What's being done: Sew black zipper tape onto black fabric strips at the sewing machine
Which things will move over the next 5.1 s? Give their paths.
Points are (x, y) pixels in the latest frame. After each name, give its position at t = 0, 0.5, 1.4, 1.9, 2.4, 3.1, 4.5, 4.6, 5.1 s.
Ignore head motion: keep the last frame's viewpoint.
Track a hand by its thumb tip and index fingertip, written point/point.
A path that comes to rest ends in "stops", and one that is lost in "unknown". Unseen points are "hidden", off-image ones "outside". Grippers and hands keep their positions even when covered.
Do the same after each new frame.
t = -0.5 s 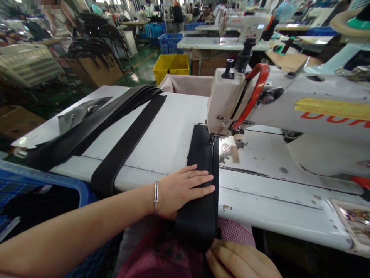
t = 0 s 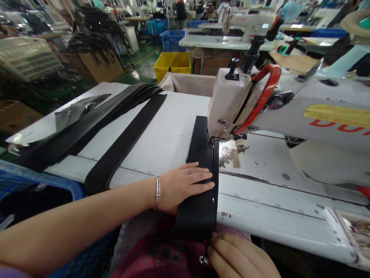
black fabric strip: (197, 205) (199, 193) hidden hidden hidden (196, 192) (200, 133) (200, 133) (201, 121)
black zipper tape: hidden (215, 192) (212, 192) (211, 201) (212, 195) (215, 192) (215, 154) (215, 154) (212, 147)
metal thread snips: hidden hidden (217, 241) hidden hidden (217, 241) (218, 196) (219, 193) (217, 169)
left hand: (185, 211)/(214, 187) (189, 193)/(215, 174) unknown

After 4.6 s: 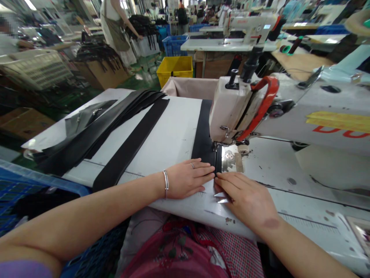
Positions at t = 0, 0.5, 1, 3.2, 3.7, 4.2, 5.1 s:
black fabric strip: (202, 137) (203, 126) (203, 121) (203, 138) stops
black zipper tape: (218, 158) (215, 151) (213, 147) hidden hidden hidden hidden
black fabric strip: (133, 143) (133, 143) (133, 143) (160, 202) (160, 195) (161, 187) (197, 203)
metal thread snips: (223, 198) (220, 173) (220, 166) hidden hidden hidden (229, 180)
left hand: (205, 189)/(215, 177) (210, 173)/(215, 160) (212, 169)/(216, 159) (169, 174)/(180, 171) unknown
right hand: (225, 191)/(217, 183) (222, 169)/(218, 161) (222, 161)/(219, 153) unknown

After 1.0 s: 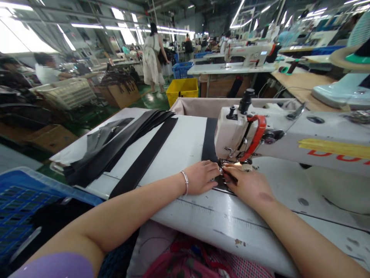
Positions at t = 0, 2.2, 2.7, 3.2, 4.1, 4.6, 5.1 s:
black fabric strip: (210, 139) (210, 155) stops
black fabric strip: (145, 158) (168, 219) (169, 210) (169, 202) (206, 221) (202, 218) (202, 219)
black zipper tape: hidden hidden hidden hidden (231, 239) (229, 233) (229, 232)
metal thread snips: (228, 182) hidden hidden hidden (237, 198) stops
left hand: (219, 186)/(223, 175) (178, 189)/(188, 187) unknown

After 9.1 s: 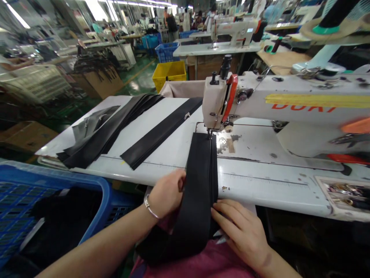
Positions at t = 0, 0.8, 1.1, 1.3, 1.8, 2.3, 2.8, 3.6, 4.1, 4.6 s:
black fabric strip: hidden (199, 194) (201, 188) (202, 185) (202, 176) (201, 172) (198, 165) stops
black zipper tape: (214, 197) (214, 189) (214, 184) (215, 180) (214, 173) (215, 170) (213, 168) (215, 175) (215, 171) (215, 167)
metal thread snips: hidden (218, 237) (218, 228) (220, 222) (220, 218) (220, 218) (219, 219) hidden hidden (221, 205)
right hand: (224, 223)/(211, 213) (224, 218)/(210, 217) (223, 213)/(211, 208) (223, 207)/(211, 202) (225, 203)/(212, 198) (222, 205)/(210, 198) (222, 205)/(208, 198) (221, 162)/(221, 162) (218, 132)/(223, 134) (227, 201)/(213, 186)

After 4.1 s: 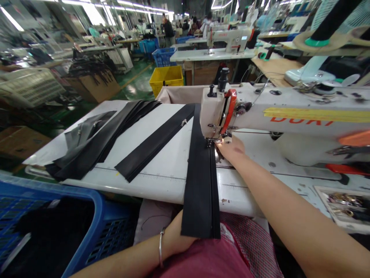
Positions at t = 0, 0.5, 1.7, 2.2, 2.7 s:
black fabric strip: (199, 178) (198, 177) (198, 146) (197, 138) (197, 129)
black zipper tape: (214, 181) (214, 178) (212, 157) (211, 151) (210, 149)
metal thread snips: hidden (222, 220) (219, 202) (218, 180) (214, 163)
left hand: (206, 228)/(209, 217) (195, 179)/(213, 170) (204, 185)/(212, 171) (205, 181)/(211, 168) (208, 164)/(210, 154)
right hand: (217, 139)/(221, 141) (227, 214)/(213, 199) (224, 194)/(212, 188) (220, 175)/(212, 170) (217, 160)/(213, 153)

